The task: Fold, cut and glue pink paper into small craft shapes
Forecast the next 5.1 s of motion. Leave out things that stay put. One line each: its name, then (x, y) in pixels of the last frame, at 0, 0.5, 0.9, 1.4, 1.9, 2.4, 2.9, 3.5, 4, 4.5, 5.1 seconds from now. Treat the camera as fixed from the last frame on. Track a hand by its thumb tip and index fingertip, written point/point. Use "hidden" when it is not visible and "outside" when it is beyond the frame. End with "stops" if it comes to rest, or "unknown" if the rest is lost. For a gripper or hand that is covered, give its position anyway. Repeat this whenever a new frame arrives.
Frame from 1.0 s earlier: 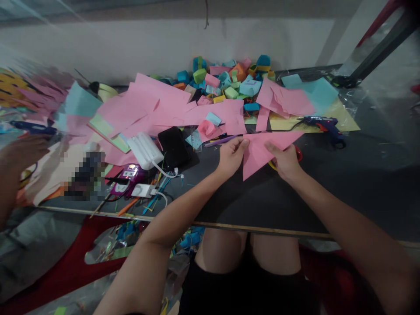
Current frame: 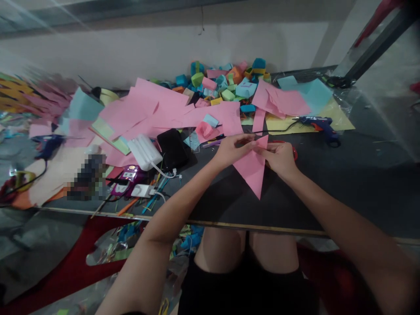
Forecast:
folded pink paper triangle: (253, 168) (254, 169) (249, 157) (233, 136) (234, 147) (236, 157) (235, 158) (258, 144) (260, 137) (259, 142) (256, 139)
left hand: (257, 144)/(256, 143) (267, 134)/(253, 146) (252, 123)/(240, 133) (228, 99)/(225, 107) unknown
right hand: (252, 147)/(255, 152) (250, 144)/(271, 160) (243, 152)/(263, 167) (237, 163)/(242, 175) (250, 156)/(246, 150) (250, 166)/(238, 172) (249, 168)/(236, 174) (264, 146)/(258, 144) (261, 140)/(262, 148) (266, 141)/(260, 142) (272, 141)/(264, 135)

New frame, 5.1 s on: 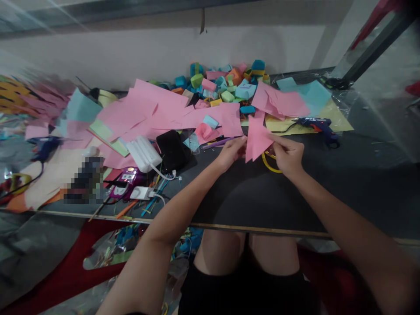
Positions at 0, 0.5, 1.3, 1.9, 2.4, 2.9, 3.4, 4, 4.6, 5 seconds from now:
folded pink paper triangle: (257, 140) (261, 134) (257, 137) (265, 131) (264, 131) (264, 143) (264, 140) (262, 142) stops
left hand: (247, 133)/(250, 143) (255, 143)/(258, 148) (255, 147)/(257, 149) (244, 131)/(251, 141) (251, 146)/(252, 143) (248, 152)/(250, 148) (261, 147)/(258, 146) (260, 146)/(257, 151) (262, 148)/(258, 158) (249, 137)/(248, 150)
right hand: (272, 142)/(264, 136) (275, 140)/(264, 134) (266, 140)/(263, 135) (269, 134)/(270, 140) (266, 137)/(269, 139) (262, 144)/(265, 141) (269, 136)/(267, 140) (268, 140)/(267, 148) (290, 125)/(281, 140) (288, 127)/(280, 143)

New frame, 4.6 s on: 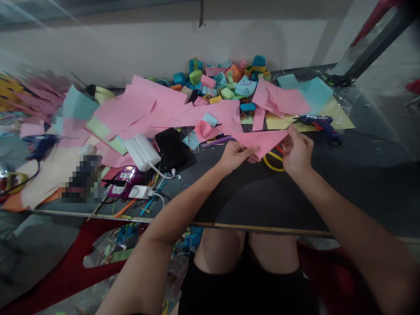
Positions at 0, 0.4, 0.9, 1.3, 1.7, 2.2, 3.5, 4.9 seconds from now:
left hand: (262, 146)/(258, 156) (249, 135)/(248, 148) (249, 131)/(243, 146) (257, 150)/(256, 137) (253, 150)/(258, 146) (254, 154)/(260, 153) (250, 153)/(255, 150) (254, 151)/(260, 145)
right hand: (291, 123)/(282, 138) (289, 124)/(280, 141) (261, 153)/(262, 144) (265, 145)/(260, 147) (266, 144)/(262, 146) (262, 150)/(264, 150) unknown

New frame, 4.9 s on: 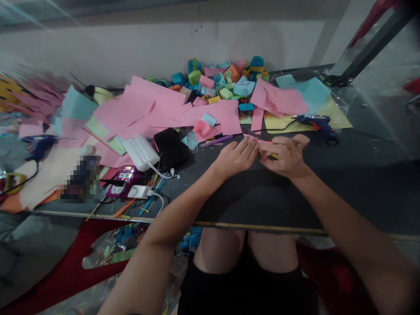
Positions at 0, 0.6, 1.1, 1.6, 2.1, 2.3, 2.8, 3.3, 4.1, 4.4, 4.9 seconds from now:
folded pink paper triangle: (259, 142) (259, 146) (260, 144) (254, 142) (255, 152) (256, 155) (259, 159) (260, 162) (248, 147) (246, 151) (245, 151)
left hand: (252, 151)/(258, 145) (250, 149)/(254, 146) (248, 147)/(251, 143) (245, 139)/(239, 148) (253, 142)/(250, 149) (256, 144)/(242, 155) (259, 151)/(249, 158) (263, 148)/(243, 158) (245, 131)/(243, 135) (240, 125)/(240, 135) (238, 124)/(236, 136)
right hand: (263, 149)/(262, 150) (268, 147)/(267, 147) (274, 144)/(278, 143) (286, 133)/(293, 124) (262, 139)/(261, 143) (265, 136)/(262, 139) (266, 135)/(263, 135) (259, 143)/(259, 127) (255, 148)/(256, 154) (254, 159)/(255, 158) (276, 162)/(279, 151)

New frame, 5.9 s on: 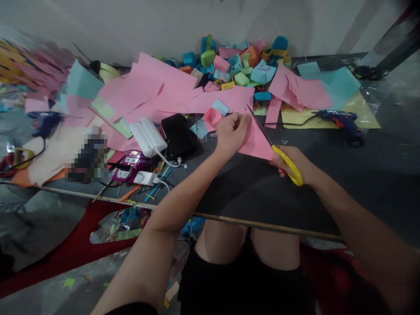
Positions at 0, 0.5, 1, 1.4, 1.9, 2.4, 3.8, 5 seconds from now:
folded pink paper triangle: (255, 143) (254, 144) (254, 144) (256, 144) (229, 145) (228, 141) (255, 142) (258, 137)
red and yellow handled scissors: (273, 147) (272, 147) (271, 148) (275, 145) (274, 145) (272, 142) (290, 142) (290, 142)
left hand: (254, 108)/(242, 127) (254, 109)/(241, 128) (254, 108)/(242, 128) (255, 107)/(243, 125) (250, 108)/(249, 126) (242, 109)/(247, 123) (252, 122)/(247, 133) (254, 129)/(250, 132)
right hand: (267, 156)/(273, 163) (258, 158)/(274, 163) (257, 158)/(273, 165) (261, 150)/(274, 157) (271, 151)/(282, 149) (274, 144)/(271, 140) (265, 153)/(266, 147) (273, 142)/(273, 146)

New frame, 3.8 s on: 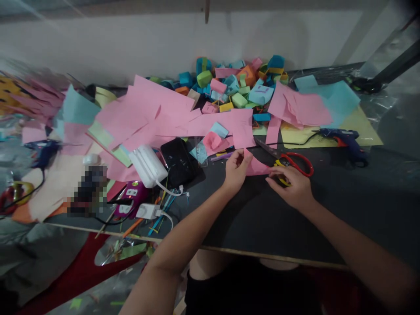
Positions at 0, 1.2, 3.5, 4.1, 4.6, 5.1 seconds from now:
folded pink paper triangle: (257, 166) (259, 158) (265, 156) (259, 154) (266, 160) (261, 167)
left hand: (252, 150)/(248, 157) (254, 150)/(250, 154) (261, 151)/(254, 158) (258, 148)/(252, 156) (259, 150)/(258, 156) (254, 153)/(253, 159)
right hand: (268, 177)/(268, 170) (274, 163)/(274, 167) outside (263, 153)/(265, 151) (264, 165)/(280, 171) (274, 157)/(268, 156)

